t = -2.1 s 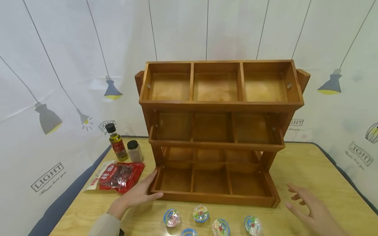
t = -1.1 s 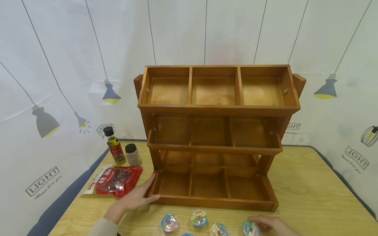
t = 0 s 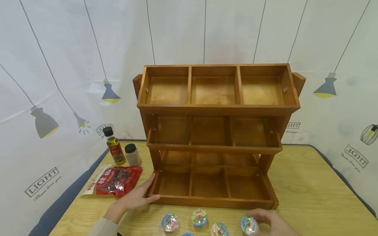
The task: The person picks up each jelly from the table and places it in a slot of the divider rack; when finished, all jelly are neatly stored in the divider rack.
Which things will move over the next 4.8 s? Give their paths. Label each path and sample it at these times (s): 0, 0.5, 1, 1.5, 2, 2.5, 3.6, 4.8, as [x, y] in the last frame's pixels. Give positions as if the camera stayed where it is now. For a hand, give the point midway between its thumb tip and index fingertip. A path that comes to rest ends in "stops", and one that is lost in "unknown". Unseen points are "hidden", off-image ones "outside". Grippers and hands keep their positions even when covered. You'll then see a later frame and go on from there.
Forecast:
pink jelly cup with blue lid: [249, 226] [232, 196] [198, 168] [174, 179] [170, 178] stops
right hand: [246, 217] [229, 193] [198, 166] [173, 176] [171, 175] [170, 173] [187, 172] unknown

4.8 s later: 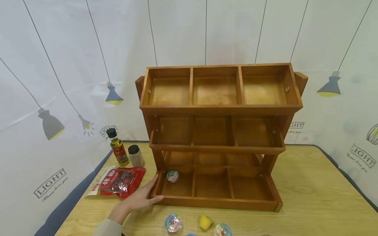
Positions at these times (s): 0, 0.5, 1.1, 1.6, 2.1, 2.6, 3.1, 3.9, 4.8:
yellow jelly cup with blue lid: hidden hidden [242, 233] [217, 187] [193, 177] [181, 185] stops

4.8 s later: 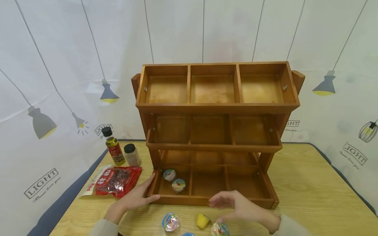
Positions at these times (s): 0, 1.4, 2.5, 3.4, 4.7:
yellow jelly cup with blue lid: [220, 230] [223, 218] [204, 176] [200, 176] [200, 176]
right hand: [213, 206] [221, 213] [203, 175] [201, 174] [198, 214]

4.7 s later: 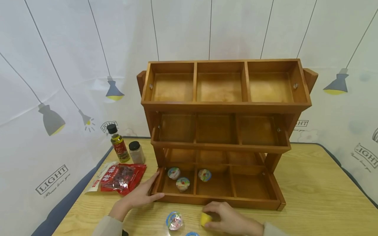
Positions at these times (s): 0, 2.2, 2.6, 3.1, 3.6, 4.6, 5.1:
yellow jelly cup with blue lid: [206, 220] [216, 203] [222, 180] [217, 187] [219, 186] stops
right hand: [202, 214] [214, 199] [219, 179] [216, 184] [218, 185] [211, 187] [195, 225]

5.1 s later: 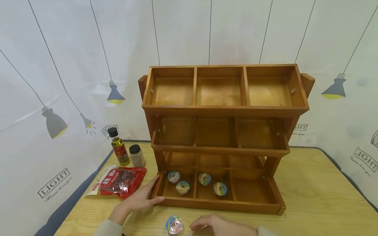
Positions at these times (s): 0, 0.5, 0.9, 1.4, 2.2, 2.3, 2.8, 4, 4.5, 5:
pink jelly cup with blue lid: hidden hidden hidden [199, 232] [242, 178] [241, 179] stops
right hand: [195, 229] [188, 235] [189, 235] [197, 227] [237, 175] [236, 176] [235, 177] [201, 192] [177, 216] [173, 220]

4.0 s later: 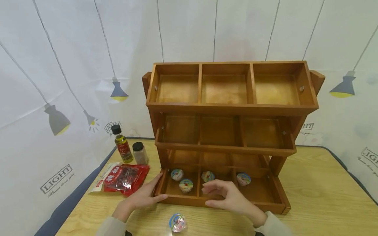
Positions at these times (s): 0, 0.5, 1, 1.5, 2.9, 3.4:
pink jelly cup with blue lid: [178, 223] [178, 223] [177, 224] [180, 218] [257, 190] hidden
right hand: [205, 191] [180, 214] [177, 218] [179, 212] [252, 186] unknown

